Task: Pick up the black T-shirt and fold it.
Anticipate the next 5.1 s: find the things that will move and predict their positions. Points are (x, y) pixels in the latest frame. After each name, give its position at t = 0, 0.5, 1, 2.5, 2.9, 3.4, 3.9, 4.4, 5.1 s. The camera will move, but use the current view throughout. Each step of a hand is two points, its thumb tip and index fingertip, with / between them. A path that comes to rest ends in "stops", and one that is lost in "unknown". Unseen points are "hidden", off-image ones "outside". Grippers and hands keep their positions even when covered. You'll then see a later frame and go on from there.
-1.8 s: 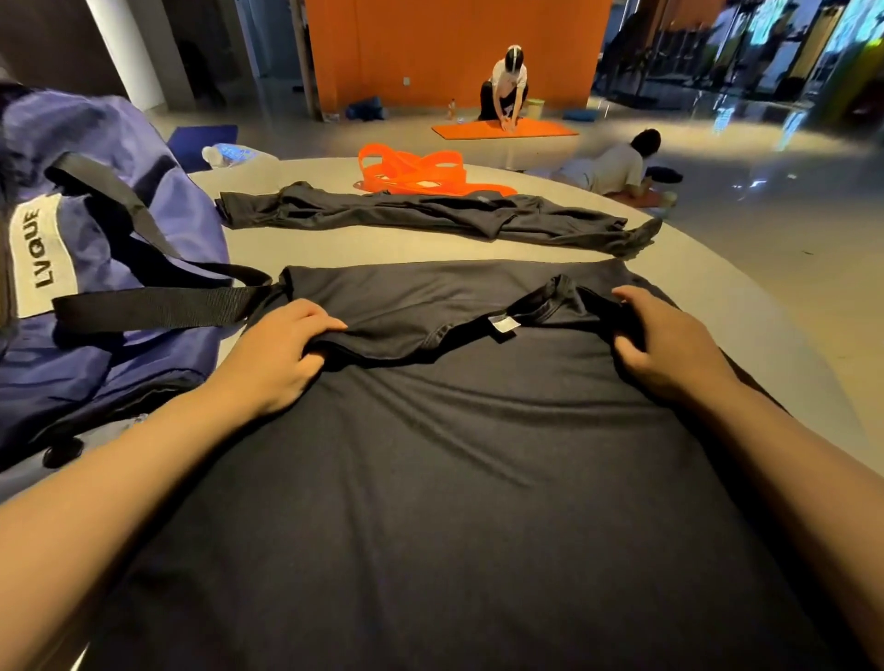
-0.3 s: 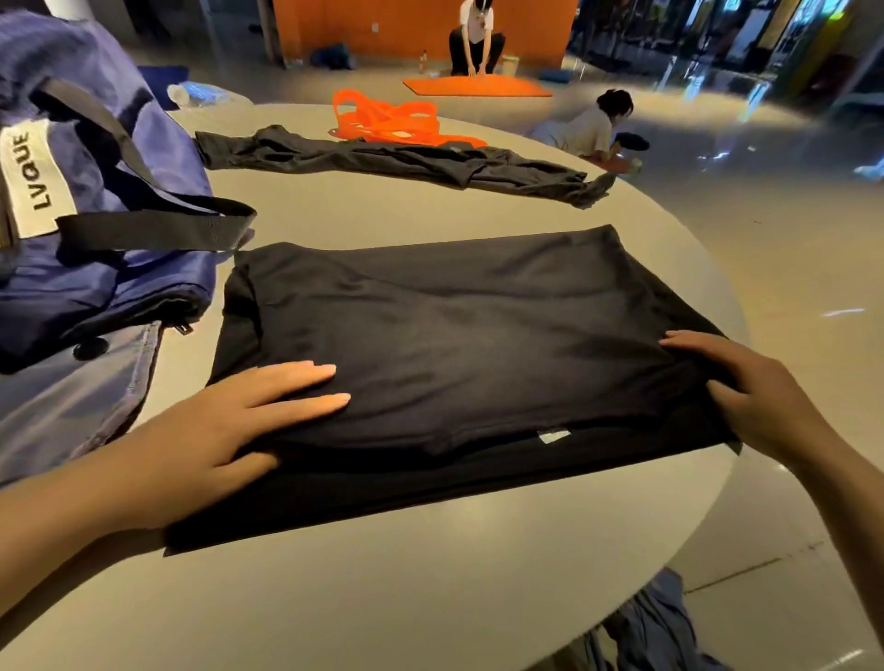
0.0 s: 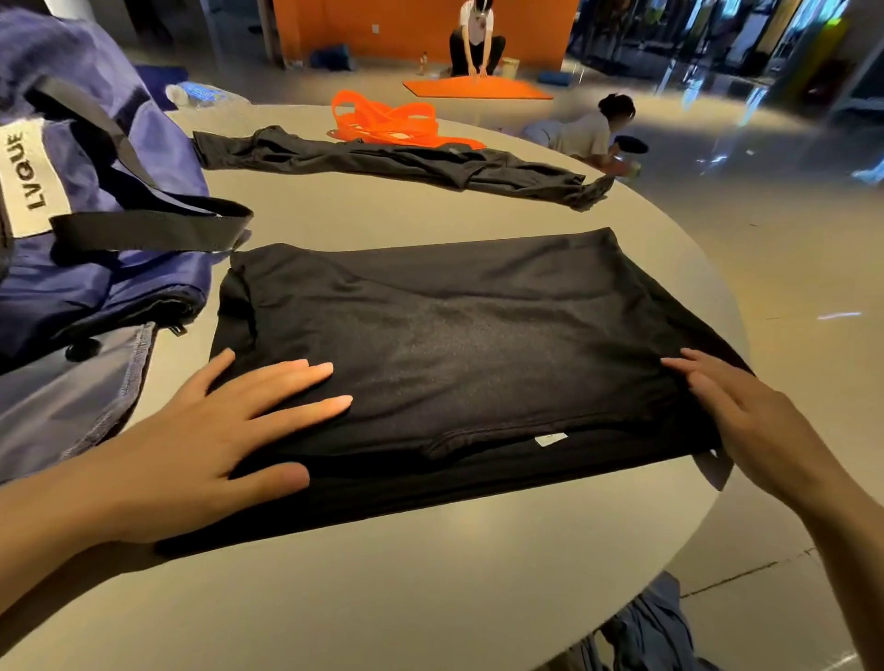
black T-shirt: (463, 374) (458, 355) (452, 353) (482, 391) (476, 396) (498, 388) (325, 508) (448, 416) (488, 422)
left hand: (307, 462)/(349, 396) (431, 450)/(462, 394) (430, 385)/(471, 378) (247, 310)/(268, 287) (201, 346)/(239, 299) (245, 411)/(280, 368) outside (358, 123)/(359, 124) (496, 226)/(483, 208)
right hand: (687, 370)/(656, 350) (549, 421)/(530, 377) (533, 401)/(524, 369) (404, 584)/(390, 494) (408, 567)/(403, 502) (425, 523)/(419, 495) (310, 639)/(264, 612) (596, 387)/(563, 343) (629, 369)/(634, 347)

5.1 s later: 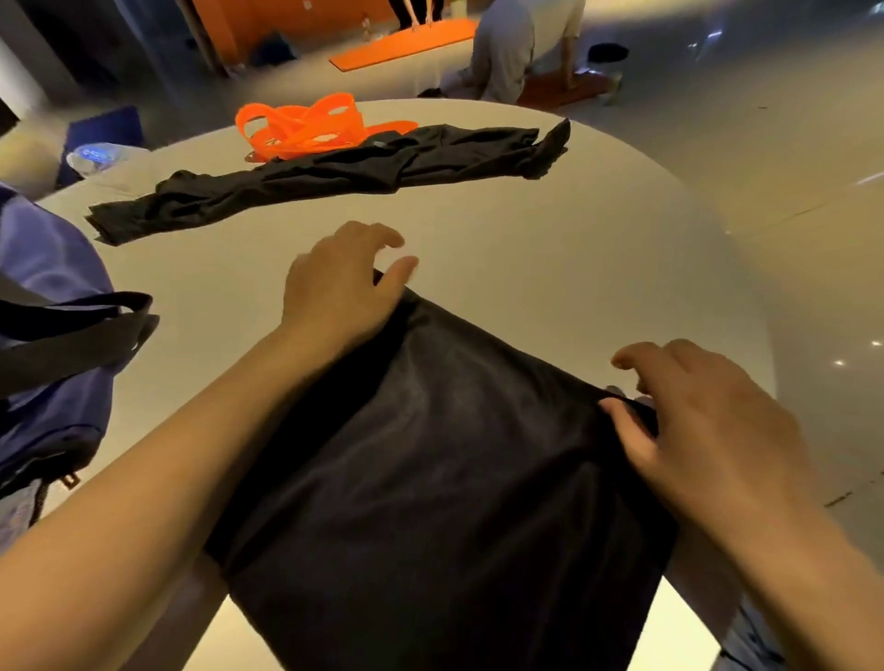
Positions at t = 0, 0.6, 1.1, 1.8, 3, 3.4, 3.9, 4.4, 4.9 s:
black T-shirt: (449, 505) (412, 485) (391, 463) (328, 496) outside (242, 613) (352, 442) (340, 456) (362, 438)
left hand: (413, 252)/(398, 228) (458, 341)/(416, 261) (442, 282)/(417, 254) (272, 560)/(326, 436) outside (43, 507)/(51, 497) (229, 378)/(237, 372) (206, 393)/(200, 345) (316, 427)/(342, 354)
right hand: (609, 403)/(611, 372) (563, 471)/(562, 416) (435, 472)/(440, 368) (413, 497)/(449, 386) outside (333, 439)/(342, 450) (409, 326)/(406, 335) (405, 347)/(398, 347) (413, 335)/(402, 329)

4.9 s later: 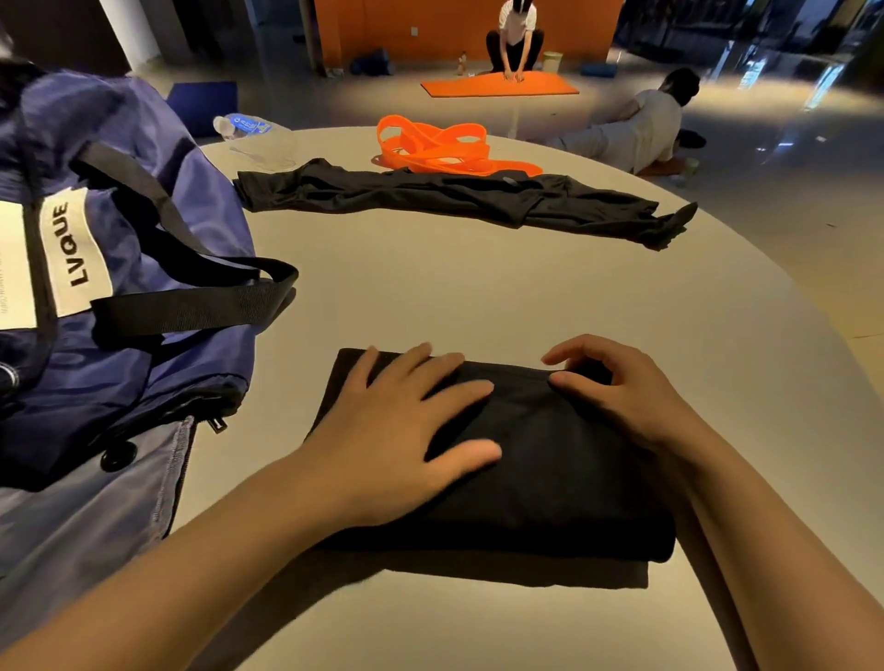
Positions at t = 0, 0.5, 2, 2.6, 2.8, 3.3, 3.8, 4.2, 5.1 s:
black T-shirt: (497, 454) (471, 445) (463, 520) (414, 538) (360, 522) (490, 544) (478, 529) (510, 509) (806, 494)
left hand: (497, 436)/(497, 371) (486, 457)/(486, 364) (355, 480)/(372, 412) (285, 539)/(355, 382) (223, 518)/(335, 341) (522, 450)/(511, 364) (512, 603)/(502, 450) (579, 605)/(503, 388) (807, 550)/(827, 465)
right hand: (550, 369)/(542, 360) (486, 421)/(485, 369) (454, 616)/(462, 413) (380, 610)/(414, 425) (370, 534)/(414, 405) (579, 457)/(556, 421) (505, 476)/(521, 403) (501, 444)/(487, 381) (805, 433)/(817, 392)

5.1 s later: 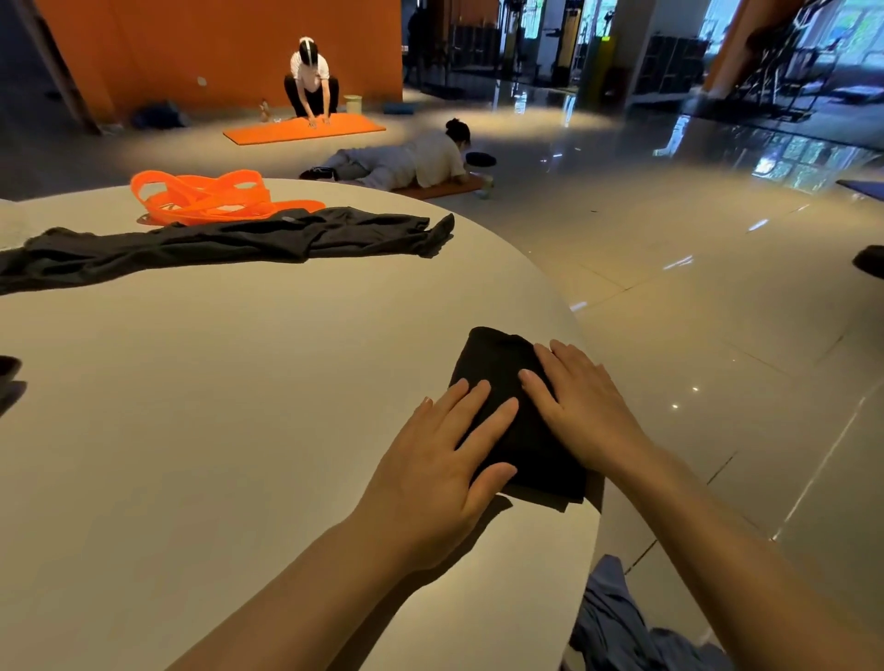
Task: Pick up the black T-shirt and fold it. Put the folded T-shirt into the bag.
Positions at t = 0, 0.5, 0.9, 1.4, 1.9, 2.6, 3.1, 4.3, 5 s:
black T-shirt: (522, 419) (502, 420) (502, 420) (502, 420) (502, 420) (502, 420) (502, 420) (502, 420) (508, 414)
navy blue duffel bag: (8, 376) (8, 376) (8, 376) outside outside outside (138, 488) (138, 517) (135, 493)
left hand: (510, 462)/(516, 393) (311, 523)/(307, 453) outside outside outside outside (23, 500)/outside outside (359, 542)/(367, 492)
right hand: (523, 373)/(533, 340) (284, 403)/(288, 373) outside/(11, 474) outside (197, 646)/(206, 570) (229, 636)/(239, 540) (207, 459)/(152, 377) (226, 662)/(272, 647) (501, 387)/(490, 362)

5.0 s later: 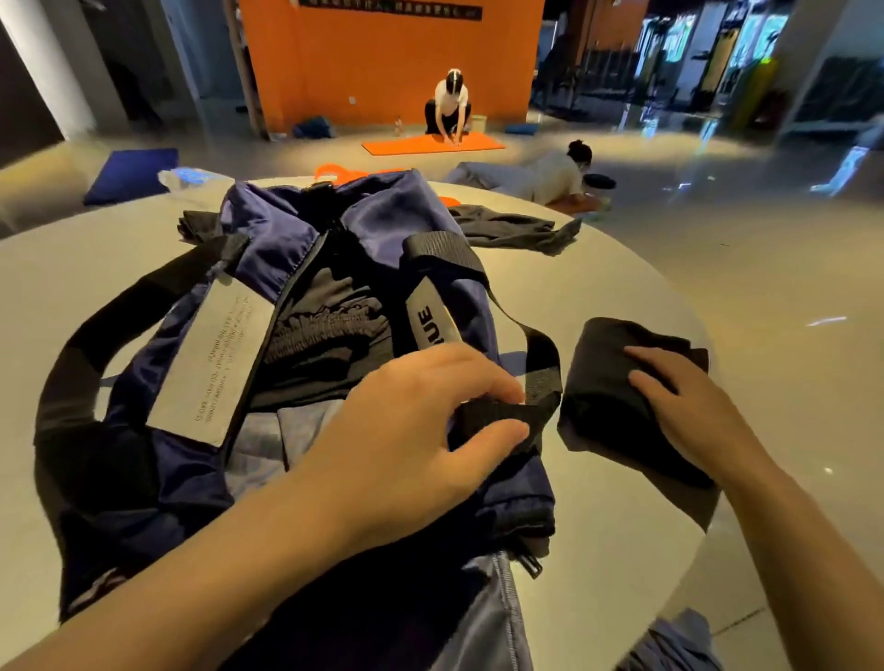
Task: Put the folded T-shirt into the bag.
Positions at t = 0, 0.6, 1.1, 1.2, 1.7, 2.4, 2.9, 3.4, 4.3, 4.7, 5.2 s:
black T-shirt: (635, 394) (657, 464) (694, 504) (710, 520) (785, 529) (254, 419) (201, 455) (180, 426) (170, 455) (161, 446) (183, 460)
navy blue duffel bag: (318, 387) (318, 387) (318, 387) (318, 387) (318, 387) (330, 377) (296, 382) (242, 368) (284, 388) (259, 384) (251, 389)
left hand: (534, 420)/(532, 396) (680, 518)/(653, 400) (699, 566)/(684, 429) (711, 607)/(702, 452) (834, 659)/(784, 432) (159, 415)/(182, 308) (91, 421)/(111, 307) outside/(39, 279) (57, 521)/(65, 370) (21, 528)/(56, 358) (66, 477)/(71, 328)
right hand: (630, 370)/(619, 348) (678, 452)/(688, 416) (733, 508)/(725, 440) (752, 520)/(742, 455) (838, 504)/(788, 426) (226, 369)/(214, 367) (138, 431)/(117, 430) (92, 482)/(96, 378) (164, 457)/(116, 428) (29, 551)/(116, 452) (119, 475)/(123, 399)

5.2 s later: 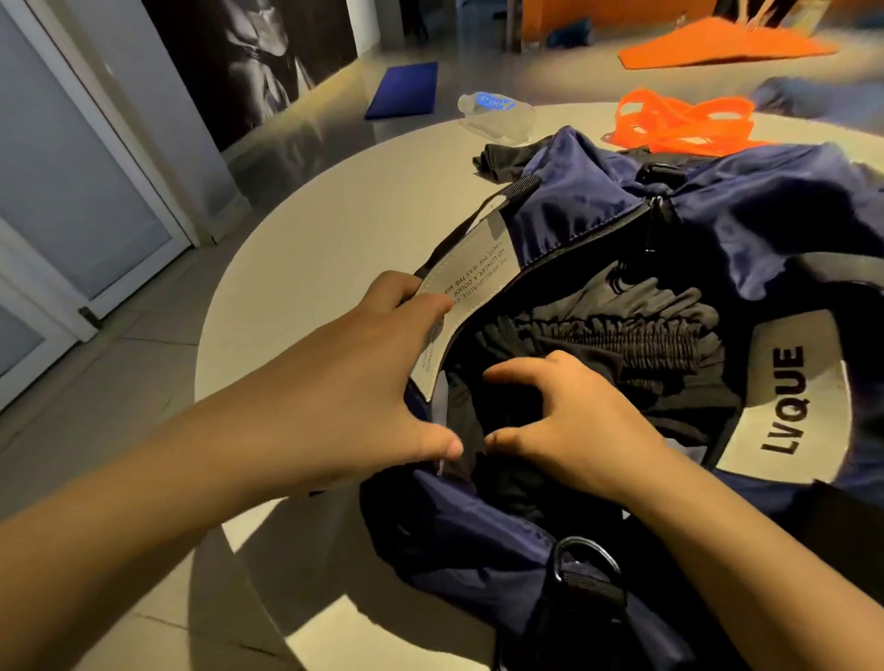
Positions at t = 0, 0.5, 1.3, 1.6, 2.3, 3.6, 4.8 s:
black T-shirt: (525, 436) (702, 465) (625, 423) (686, 443) (828, 474) (763, 524) (800, 527)
navy blue duffel bag: (615, 394) (687, 405) (706, 416) (653, 401) (743, 410) (810, 467) (750, 455)
left hand: (479, 446)/(477, 293) (594, 405)/(570, 314) (618, 373)/(624, 295) (670, 391)/(697, 319) outside (869, 658)/(819, 463) outside/(882, 450)
right hand: (475, 430)/(474, 353) (736, 454)/(752, 320) (810, 413)/(828, 319) (732, 484)/(823, 388) outside outside outside

